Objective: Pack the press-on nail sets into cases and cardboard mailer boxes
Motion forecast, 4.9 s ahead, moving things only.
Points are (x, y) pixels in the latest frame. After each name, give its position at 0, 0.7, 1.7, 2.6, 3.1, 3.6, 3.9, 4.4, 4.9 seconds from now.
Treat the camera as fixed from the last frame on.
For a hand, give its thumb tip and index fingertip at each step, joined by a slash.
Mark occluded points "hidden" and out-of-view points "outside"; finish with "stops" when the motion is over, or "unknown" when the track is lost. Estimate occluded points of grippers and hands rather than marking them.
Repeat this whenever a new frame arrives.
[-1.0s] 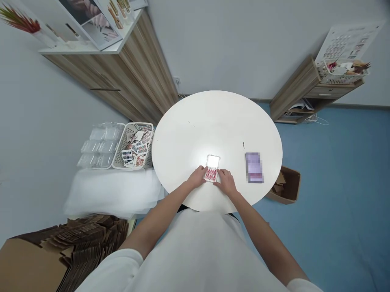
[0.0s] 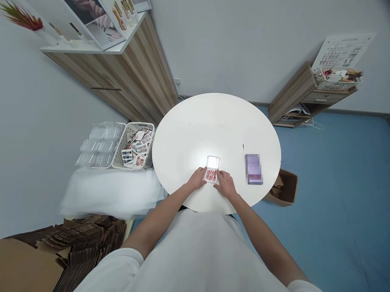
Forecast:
clear plastic case with red press-on nails: (211, 175) (211, 176) (204, 182) (201, 185) (199, 187) (198, 189) (201, 190) (213, 187) (217, 185)
left hand: (206, 183)/(208, 168) (204, 181)/(202, 173) (198, 183)/(198, 178) (194, 184)/(197, 180) (193, 185)/(197, 180) (190, 189)/(195, 186) (195, 195)/(199, 193) (205, 193)/(205, 188) (212, 190)/(210, 185)
right hand: (215, 186)/(216, 171) (219, 180)/(221, 171) (211, 187)/(214, 175) (211, 178)/(211, 172) (218, 178)/(210, 176) (203, 190)/(207, 180) (206, 193)/(211, 181) (216, 194)/(220, 185) (222, 191)/(227, 180)

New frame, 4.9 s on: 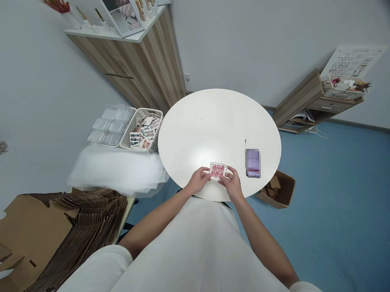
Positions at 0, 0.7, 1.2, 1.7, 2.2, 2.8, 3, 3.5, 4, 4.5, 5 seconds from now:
clear plastic case with red press-on nails: (218, 171) (199, 165) (172, 149) (170, 147) (168, 142) (168, 138) stops
white foam wrapping sheet: (117, 169) (117, 169) (117, 169) (117, 169) (117, 169) (117, 169) (117, 169) (117, 169) (117, 169) (117, 169) (104, 169)
left hand: (212, 175)/(211, 171) (197, 174)/(196, 159) (168, 155)/(169, 147) (167, 154)/(166, 145) (165, 152)/(164, 145) (165, 149)/(163, 141) (166, 150)/(162, 141) (161, 170)/(155, 161) (145, 183)/(140, 179) (142, 183)/(137, 177) (136, 174)/(132, 171)
right hand: (222, 176)/(227, 167) (203, 171)/(206, 160) (174, 155)/(176, 146) (173, 153)/(173, 145) (169, 150)/(172, 143) (167, 147)/(171, 140) (168, 147)/(171, 140) (170, 167)/(172, 159) (154, 174)/(155, 171) (143, 164)/(147, 156) (125, 160)/(129, 156)

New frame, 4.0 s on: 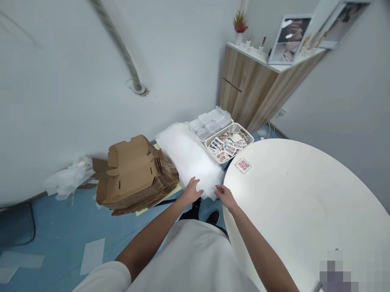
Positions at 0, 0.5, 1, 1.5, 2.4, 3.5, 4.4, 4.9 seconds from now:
white foam wrapping sheet: (190, 158) (190, 158) (183, 151) (182, 153) (182, 150) (220, 167) (268, 224) (268, 223)
left hand: (204, 190)/(200, 181) (200, 187)/(197, 175) (203, 176)/(199, 169) (202, 171)/(203, 166) (200, 173)/(194, 163) (208, 174)/(201, 165) (265, 208)/(265, 187) (265, 211)/(270, 195)
right hand: (216, 191)/(216, 186) (210, 170)/(214, 165) (207, 162)/(210, 160) (202, 165)/(209, 158) (208, 162)/(206, 162) (250, 179)/(251, 176) (281, 282)/(277, 267) (270, 271)/(275, 261)

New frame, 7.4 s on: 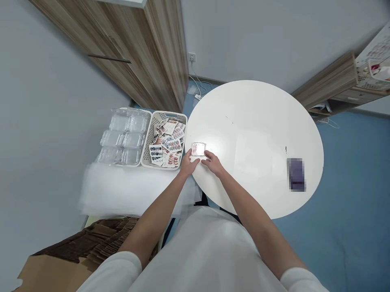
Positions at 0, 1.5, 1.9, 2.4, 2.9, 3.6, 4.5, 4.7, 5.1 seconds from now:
clear plastic case with red press-on nails: (198, 149) (257, 181) (256, 184) (256, 184) (256, 184) (256, 186) (257, 201) (258, 196) (255, 185)
white foam wrapping sheet: (250, 163) (250, 163) (250, 163) (252, 165) (252, 164) (250, 162) (252, 175) (253, 173) (250, 168)
left hand: (199, 159)/(192, 149) (257, 191)/(251, 182) (247, 201)/(247, 190) (243, 199)/(242, 195) (240, 187)/(239, 188) (241, 190)/(247, 189) (252, 207)/(253, 198) (254, 200)/(253, 195) (252, 185)/(249, 177)
right hand: (203, 161)/(204, 151) (261, 197)/(257, 185) (257, 201)/(254, 195) (259, 199)/(256, 200) (266, 193)/(263, 197) (263, 194)/(256, 193) (257, 208)/(255, 201) (259, 202)/(257, 197) (260, 186)/(256, 179)

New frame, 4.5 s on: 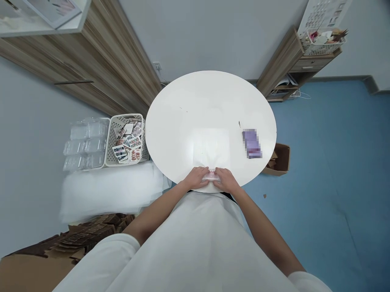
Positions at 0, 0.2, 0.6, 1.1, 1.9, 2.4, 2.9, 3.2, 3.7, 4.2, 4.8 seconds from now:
clear plastic case with red press-on nails: (211, 174) (212, 169) (210, 161) (212, 161) (211, 171) (208, 163) (209, 160) (211, 160) (210, 161) hidden hidden
white foam wrapping sheet: (211, 154) (211, 152) (211, 148) (211, 149) (211, 158) (210, 157) (210, 155) (212, 155) (209, 157) (204, 161) (203, 160)
left hand: (209, 181)/(211, 173) (209, 174)/(211, 171) (207, 161)/(207, 156) (200, 159)/(199, 161) (207, 177)/(209, 168) (197, 162)/(195, 167) (195, 161)/(192, 163) (200, 162)/(198, 155) (207, 175)/(209, 164) (207, 179)/(210, 168) (198, 172)/(191, 163)
right hand: (215, 180)/(214, 175) (215, 175)/(214, 172) (216, 161)/(214, 156) (226, 156)/(224, 152) (215, 177)/(214, 168) (217, 160)/(217, 161) (225, 158)/(225, 160) (225, 161)/(229, 154) (221, 165)/(224, 160) (212, 170)/(210, 167) (215, 169)/(212, 161)

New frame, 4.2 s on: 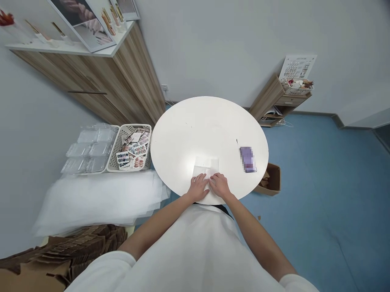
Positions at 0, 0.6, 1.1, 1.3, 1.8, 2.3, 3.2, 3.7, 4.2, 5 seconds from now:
white foam wrapping sheet: (206, 172) (205, 171) (206, 174) (210, 172) (209, 174) (210, 173) (209, 174) (207, 169) (207, 169) (170, 154)
left hand: (208, 190)/(210, 180) (199, 183)/(192, 174) (201, 180)/(199, 184) (209, 182)/(207, 185) (210, 186)/(211, 186) (209, 182)/(212, 178) (206, 184)/(209, 179) (202, 177)/(197, 172) (202, 182)/(198, 174) (167, 165)/(165, 159)
right hand: (212, 181)/(211, 179) (215, 181)/(212, 173) (212, 183)/(211, 179) (212, 182)/(210, 178) (213, 179)/(214, 178) (213, 186)/(211, 176) (212, 182)/(212, 180) (218, 168)/(218, 162) (217, 176)/(217, 168) (174, 163)/(176, 155)

